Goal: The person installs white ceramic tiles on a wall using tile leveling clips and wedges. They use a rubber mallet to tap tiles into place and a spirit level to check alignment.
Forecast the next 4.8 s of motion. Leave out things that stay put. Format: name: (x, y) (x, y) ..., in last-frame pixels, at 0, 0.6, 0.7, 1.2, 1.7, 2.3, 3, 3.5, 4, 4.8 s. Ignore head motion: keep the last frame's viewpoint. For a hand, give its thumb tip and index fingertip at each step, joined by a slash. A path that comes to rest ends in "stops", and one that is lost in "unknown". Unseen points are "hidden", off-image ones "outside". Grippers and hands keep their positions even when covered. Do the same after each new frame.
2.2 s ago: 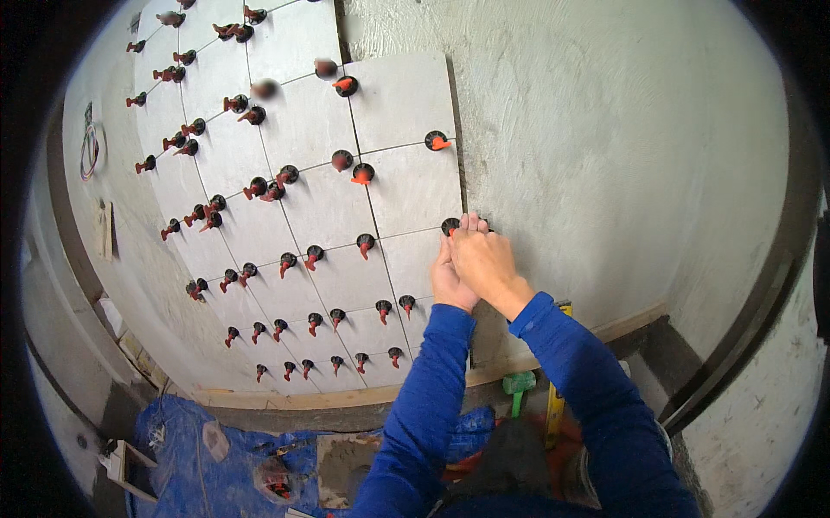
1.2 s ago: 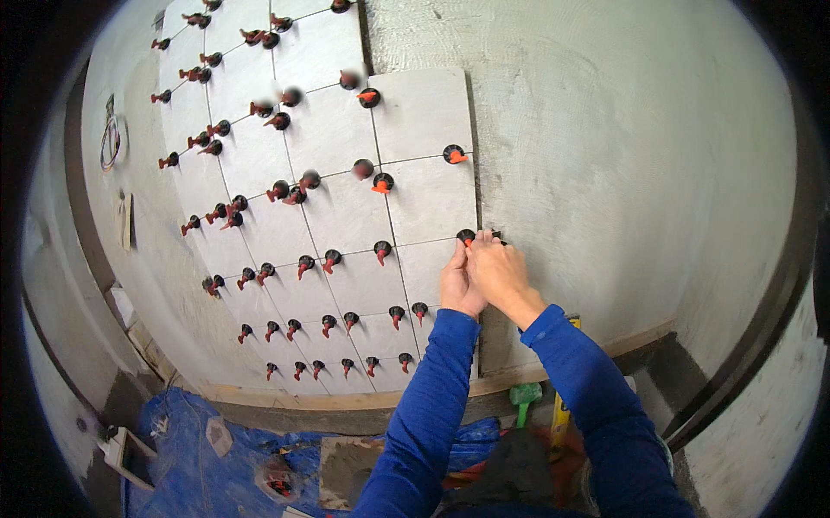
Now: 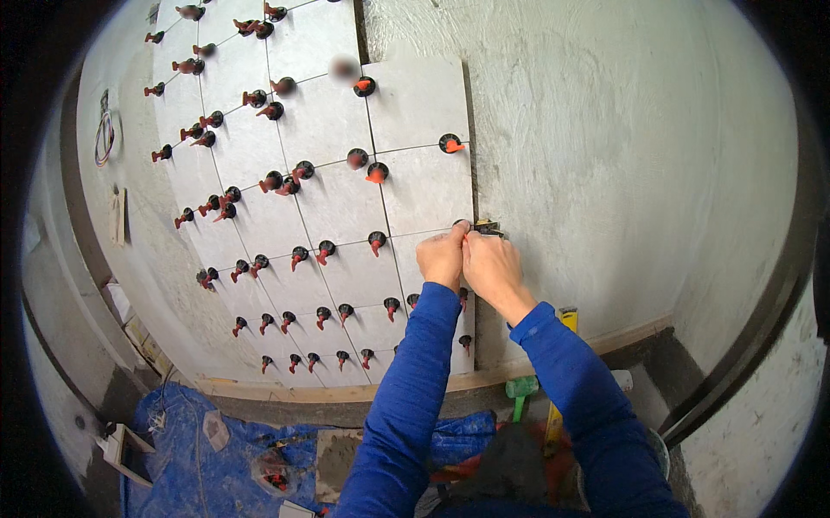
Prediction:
left hand: (455, 225)/(461, 235) (456, 233)/(473, 223) (455, 232)/(472, 226) (459, 221)/(468, 229) (462, 219)/(474, 225) (402, 236)/(413, 253) (453, 220)/(474, 226) (454, 223)/(472, 237) (395, 230)/(422, 252) (405, 230)/(432, 253)
right hand: (463, 241)/(473, 248) (465, 239)/(473, 229) (466, 239)/(474, 233) (469, 240)/(478, 246) (467, 242)/(478, 246) (483, 239)/(487, 232) (462, 245)/(467, 242) (466, 245)/(474, 244) (466, 171)/(481, 163) (472, 184)/(485, 175)

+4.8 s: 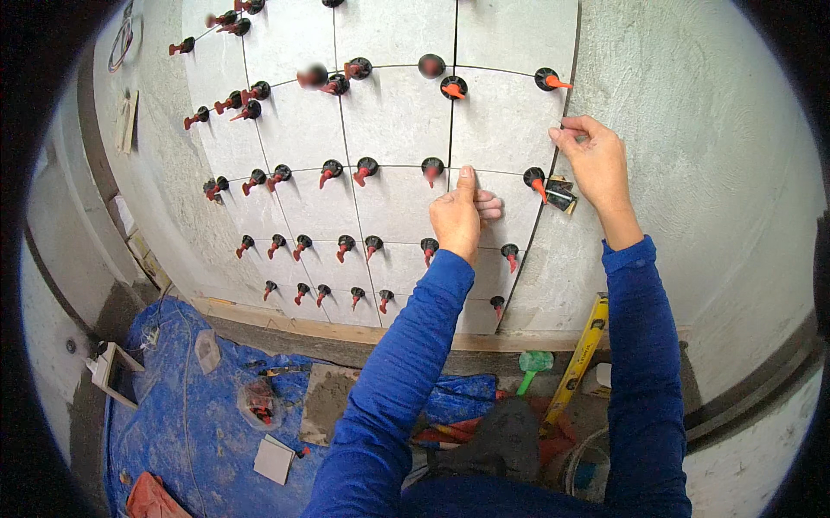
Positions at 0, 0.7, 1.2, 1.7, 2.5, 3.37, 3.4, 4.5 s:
green rubber mallet: (533, 369) (533, 369) (533, 369) (533, 369) (536, 369) (509, 205) (506, 206) (589, 210)
left hand: (464, 165)/(487, 197) (455, 160)/(483, 192) (473, 225)/(457, 192) (460, 217)/(449, 163) (468, 217)/(453, 162) (467, 216)/(456, 169) (467, 217)/(456, 169) (475, 215)/(452, 165)
right hand: (553, 132)/(566, 128) (572, 153)/(580, 149) (532, 316)/(536, 328) (515, 356)/(525, 352) (525, 374)/(537, 369) (502, 231)/(523, 198) (500, 229)/(521, 198) (599, 210)/(578, 213)

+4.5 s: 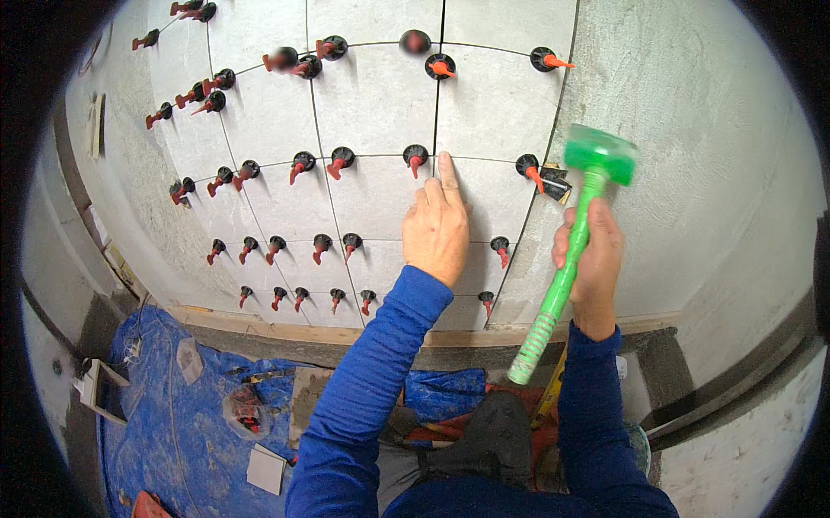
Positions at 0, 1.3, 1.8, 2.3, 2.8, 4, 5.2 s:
green rubber mallet: (587, 201) (599, 202) (611, 200) (642, 131) (631, 109) (640, 97) (664, 65)
left hand: (461, 207)/(436, 153) (456, 207)/(436, 155) (464, 208)/(433, 155) (489, 163)/(481, 99) (480, 161)/(487, 106) (450, 22)/(376, 21) (441, 24)/(367, 28)
right hand: (597, 200)/(574, 204) (589, 193)/(570, 203) (588, 190)/(568, 192) (628, 113)/(596, 103) (618, 94)/(583, 90) (630, 88)/(602, 87) (643, 44)/(614, 44)

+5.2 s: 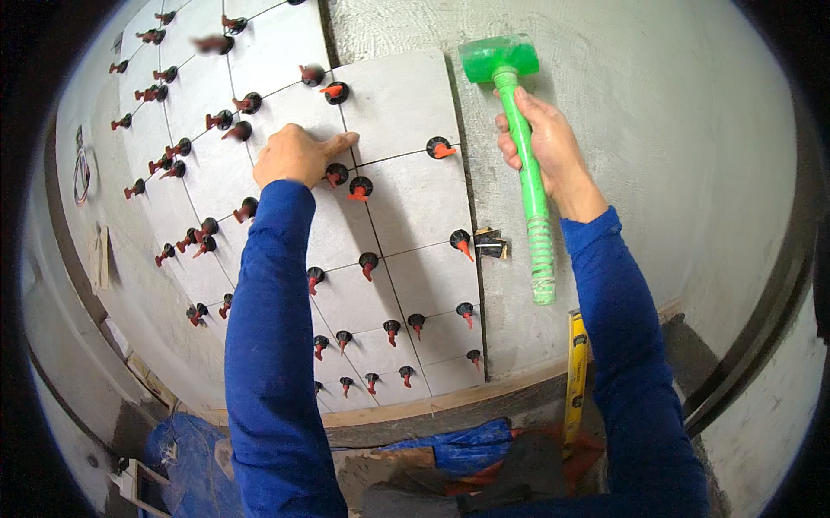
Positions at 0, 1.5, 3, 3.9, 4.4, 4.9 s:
green rubber mallet: (515, 114) (521, 396) (519, 405) stops
right hand: (517, 86)/(497, 98) (514, 406)/(524, 392) (534, 283)/(544, 269) (443, 152)/(442, 149) stops

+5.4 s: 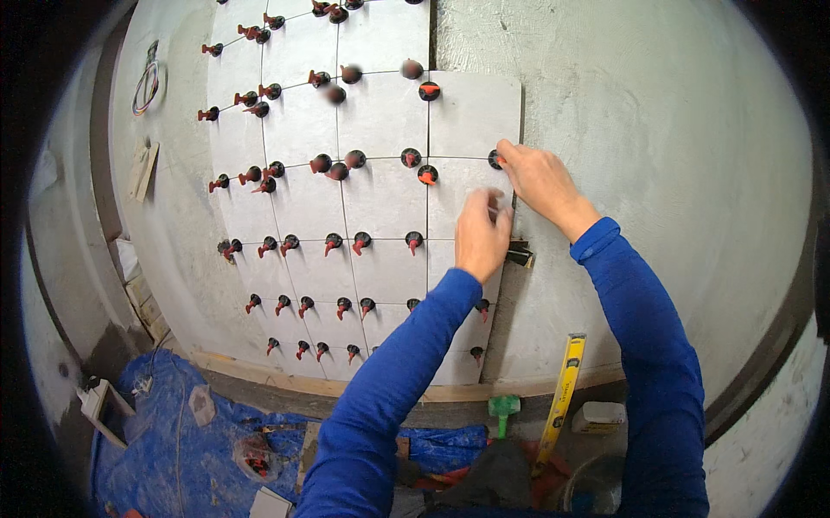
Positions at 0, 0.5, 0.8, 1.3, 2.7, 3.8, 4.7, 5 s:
black and orange tile leveling clip: (498, 159) (456, 158) (444, 155) stops
left hand: (502, 210)/(495, 198) (413, 386)/(408, 386) (371, 454)/(369, 456) (362, 472)/(364, 472) (435, 180)/(439, 145) (437, 157)/(433, 149) (406, 128)/(397, 125) (384, 143)/(371, 143)
right hand: (509, 162)/(507, 158) (470, 166)/(465, 159) (457, 159)/(453, 154) (454, 162)/(452, 158) (513, 163)/(521, 149) (455, 157)/(435, 148) (452, 164)/(441, 144) (496, 137)/(503, 115)

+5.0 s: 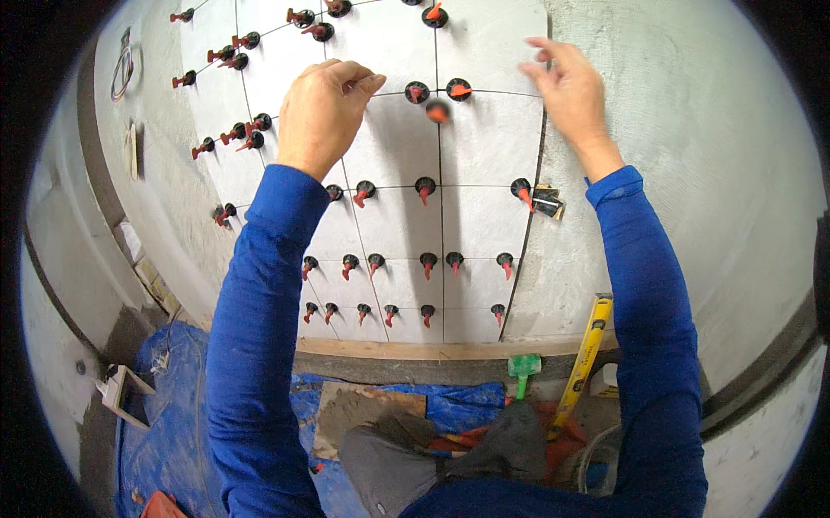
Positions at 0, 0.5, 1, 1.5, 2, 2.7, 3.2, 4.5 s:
green rubber mallet: (524, 373) (524, 373) (524, 373) (524, 373) (522, 371) (571, 323) (604, 102) (551, 352)
left hand: (381, 77)/(367, 79) (426, 62)/(388, 59) (432, 69)/(387, 63) (429, 66)/(392, 63) (498, 138)/(516, 93) (516, 139)/(510, 91) (532, 140)/(515, 91) (495, 208)/(516, 165)
right hand: (519, 69)/(525, 44) (530, 77)/(543, 75) (530, 79)/(543, 83) (580, 131)/(583, 136) (518, 372)/(532, 364) (551, 331)/(559, 325) (587, 126)/(599, 102) (540, 357)/(551, 343)

